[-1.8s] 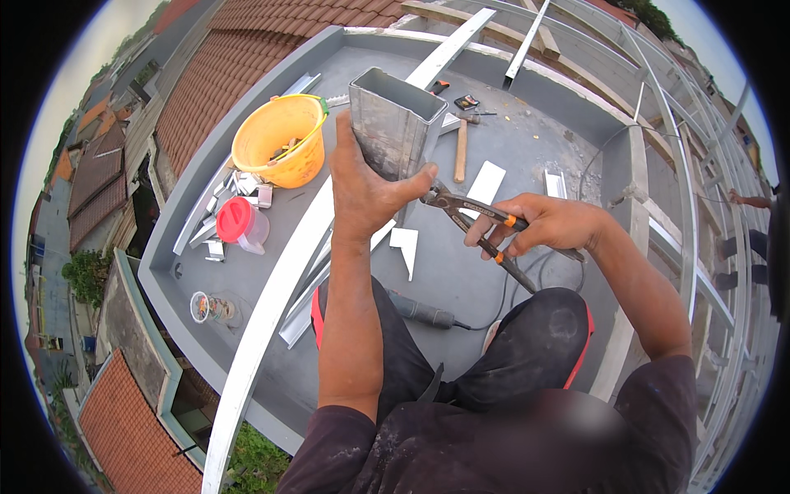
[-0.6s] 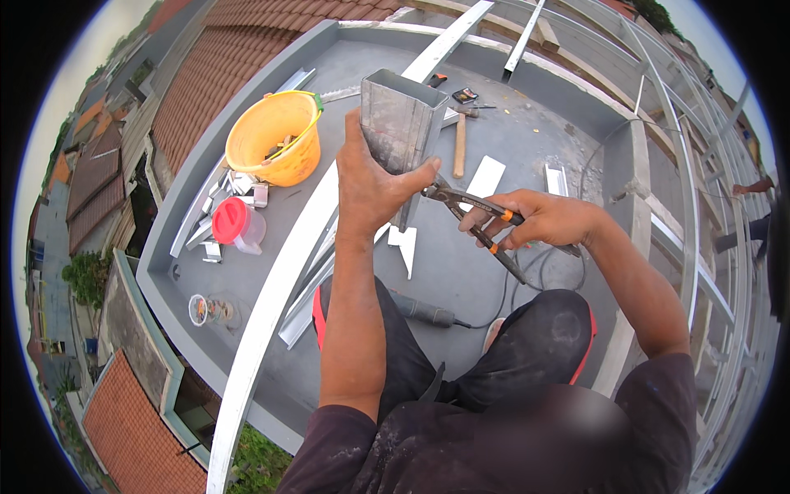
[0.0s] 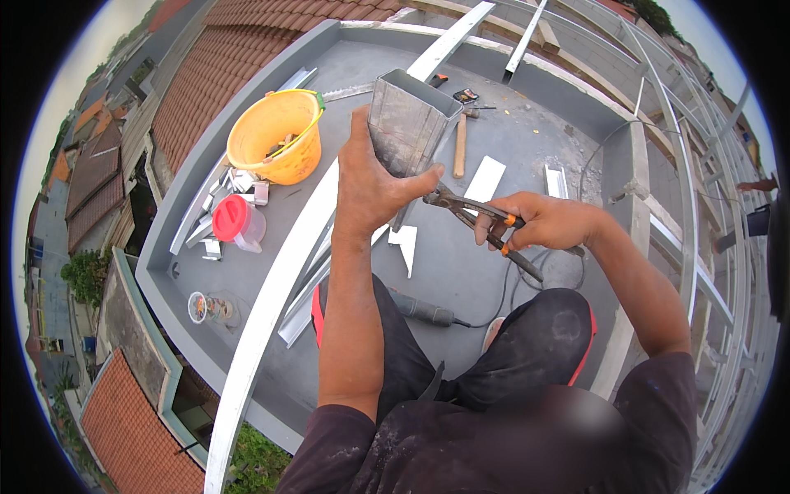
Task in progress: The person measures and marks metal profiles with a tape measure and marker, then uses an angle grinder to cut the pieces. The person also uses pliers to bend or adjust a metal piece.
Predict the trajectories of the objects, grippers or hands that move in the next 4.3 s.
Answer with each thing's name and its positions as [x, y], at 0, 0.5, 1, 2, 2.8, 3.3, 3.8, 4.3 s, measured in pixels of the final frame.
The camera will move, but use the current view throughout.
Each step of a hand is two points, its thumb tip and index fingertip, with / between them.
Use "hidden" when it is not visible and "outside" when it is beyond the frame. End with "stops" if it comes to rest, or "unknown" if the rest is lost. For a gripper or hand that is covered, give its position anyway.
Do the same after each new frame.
galvanized metal channel piece: [409, 133] [370, 151] [372, 160] [438, 128] [430, 126] [430, 126] [434, 131] [424, 126]
black and orange pincers: [486, 220] [481, 226] [468, 244] [505, 270] stops
left hand: [441, 168]/[386, 112] [410, 148]/[348, 131] [373, 126]/[340, 116] [456, 119]/[408, 102] [454, 118]/[404, 102] [449, 117]/[403, 100] [447, 115]/[410, 107] [443, 116]/[395, 102]
right hand: [514, 253]/[484, 241] [503, 243]/[478, 236] [471, 260]/[471, 248] [472, 156]/[476, 174] [462, 152]/[470, 159] [462, 156]/[470, 158] [468, 156]/[470, 148] [464, 147]/[474, 153]

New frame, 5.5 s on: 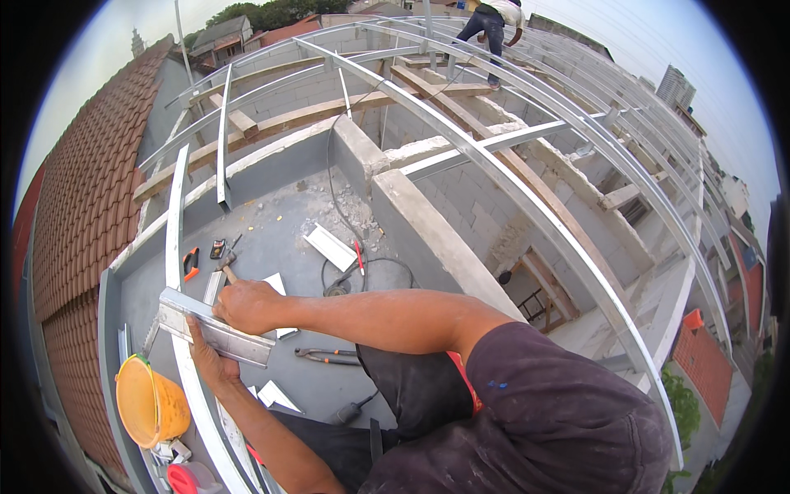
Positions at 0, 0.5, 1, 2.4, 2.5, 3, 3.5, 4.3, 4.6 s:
galvanized metal channel piece: [215, 330] [213, 335] [201, 340] [218, 345] [215, 344] [206, 327] [173, 340] [183, 331] [195, 319]
left hand: [184, 317]/[196, 310] [184, 321]/[199, 313] [183, 327]/[178, 325] [180, 319]/[201, 317] [184, 318]/[198, 319] [198, 307]/[179, 323] [174, 323]/[164, 333] [180, 317]/[172, 326] [198, 307]/[189, 308]
right hand: [216, 313]/[234, 314] [220, 331]/[230, 321] [212, 329]/[227, 324] [228, 343]/[233, 334] [228, 338]/[235, 332] [227, 325]/[241, 323] [215, 341]/[221, 337] [221, 338]/[224, 334] [220, 328]/[232, 329]

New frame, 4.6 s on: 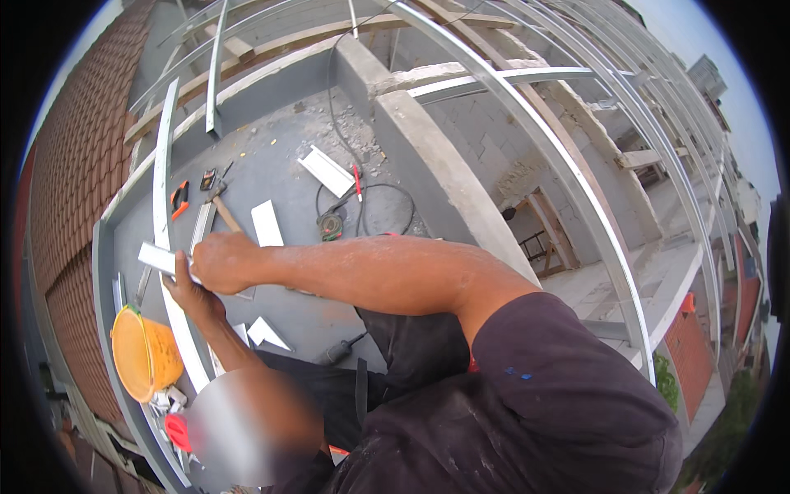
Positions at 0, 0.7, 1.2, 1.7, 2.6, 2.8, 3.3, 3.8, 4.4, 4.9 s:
galvanized metal channel piece: [176, 266] [161, 355] [132, 389] [131, 391] [135, 366] [138, 362] [136, 364] [145, 346] [138, 357] [135, 356]
black and orange pincers: hidden [313, 290] [217, 262] [237, 363] [248, 355] [252, 356] [248, 347] stops
left hand: [178, 252]/[172, 253] [158, 330]/[127, 353] [145, 365]/[113, 401] [156, 372]/[110, 403] [178, 364]/[110, 380] [182, 362]/[110, 376] [171, 358]/[111, 373] [181, 353]/[122, 355] [176, 354]/[111, 371] [173, 352]/[110, 369]
right hand: [201, 273]/[216, 271] [330, 302]/[324, 287] [219, 252]/[238, 259] [249, 397]/[253, 403] [256, 383]/[261, 386] [257, 380]/[264, 384] [262, 370]/[262, 377] [260, 361]/[245, 358] [252, 372]/[246, 375] [258, 370]/[249, 372]

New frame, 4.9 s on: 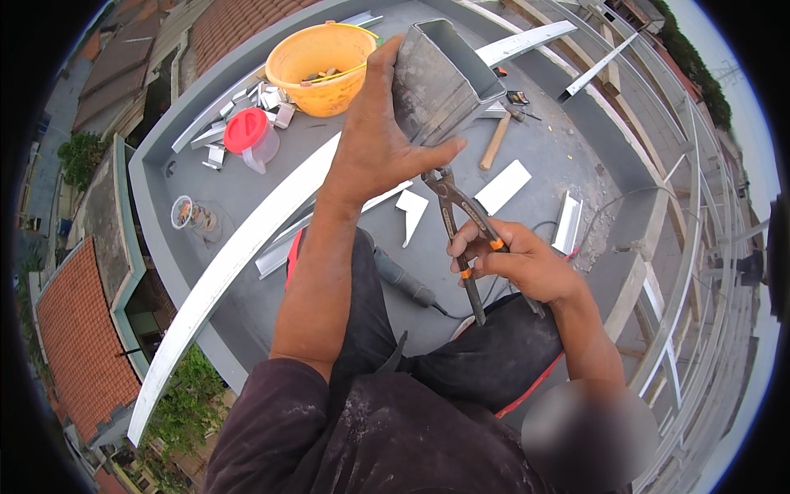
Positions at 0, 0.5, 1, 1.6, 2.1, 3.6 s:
galvanized metal channel piece: [442, 84] [358, 100] [348, 116] [376, 122] [429, 161] [395, 118]
black and orange pincers: [470, 235] [500, 190] [590, 219] hidden hidden hidden
left hand: [460, 146]/[401, 36] [393, 93]/[321, 56] [376, 99]/[316, 58] [414, 104]/[362, 69] [464, 156]/[403, 118] [365, 48]/[352, 48]
right hand: [475, 267]/[454, 249] [505, 226]/[487, 204] [585, 221]/[580, 200] [492, 324]/[490, 317] [503, 335]/[507, 330] [518, 220]/[507, 219]

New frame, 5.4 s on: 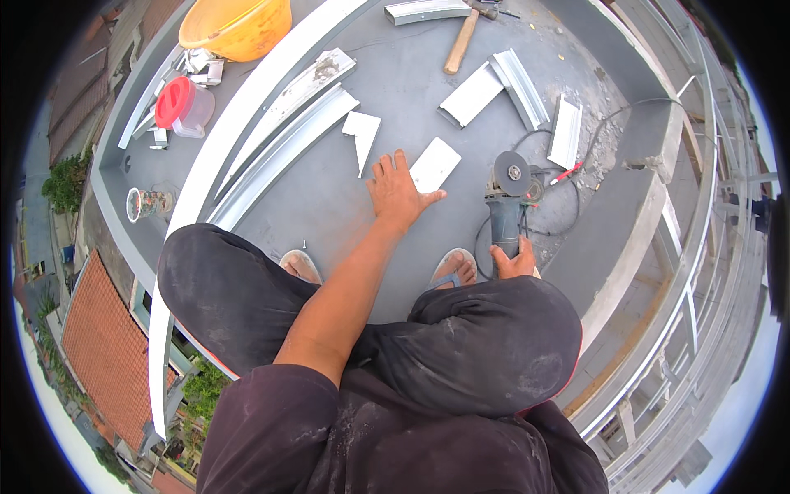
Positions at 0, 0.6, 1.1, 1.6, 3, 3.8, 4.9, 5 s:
galvanized metal channel piece: [432, 167] [426, 140] [421, 144] [427, 163] [422, 167] [422, 167] [432, 167] [431, 166]
angle grinder: [507, 207] [499, 200] [491, 201] [490, 201] [526, 191] [523, 192] [457, 175] [452, 169]
left hand: [435, 188]/[399, 152] [400, 160]/[414, 164] [418, 182]/[396, 150] [417, 192]/[390, 158] [523, 271]/[517, 248] [490, 228]/[471, 182] [411, 183]/[408, 177] [412, 184]/[409, 177]
right hand: [496, 248]/[514, 237] [488, 243]/[507, 228] [489, 243]/[512, 228] [488, 237]/[507, 224] [560, 190]/[529, 178] [532, 187]/[541, 182] [482, 227]/[497, 202] [483, 226]/[498, 202]

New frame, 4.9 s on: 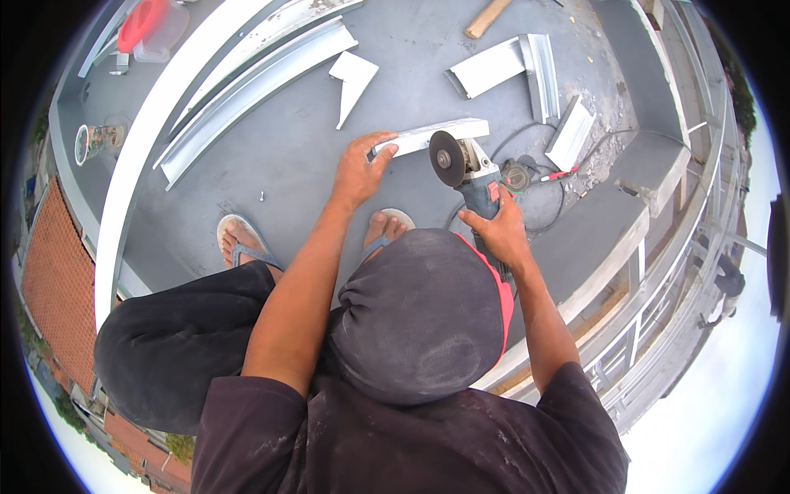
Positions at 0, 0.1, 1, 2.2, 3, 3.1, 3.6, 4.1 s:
angle grinder: [476, 185] [475, 184] [471, 183] [473, 174] [469, 160] [469, 162] stops
right hand: [464, 214]/[485, 189] [466, 213]/[486, 189] [465, 210]/[485, 191] [466, 210]/[501, 183] [465, 196]/[482, 175] [467, 196]/[483, 174] [472, 198]/[487, 175] [473, 198]/[490, 174]

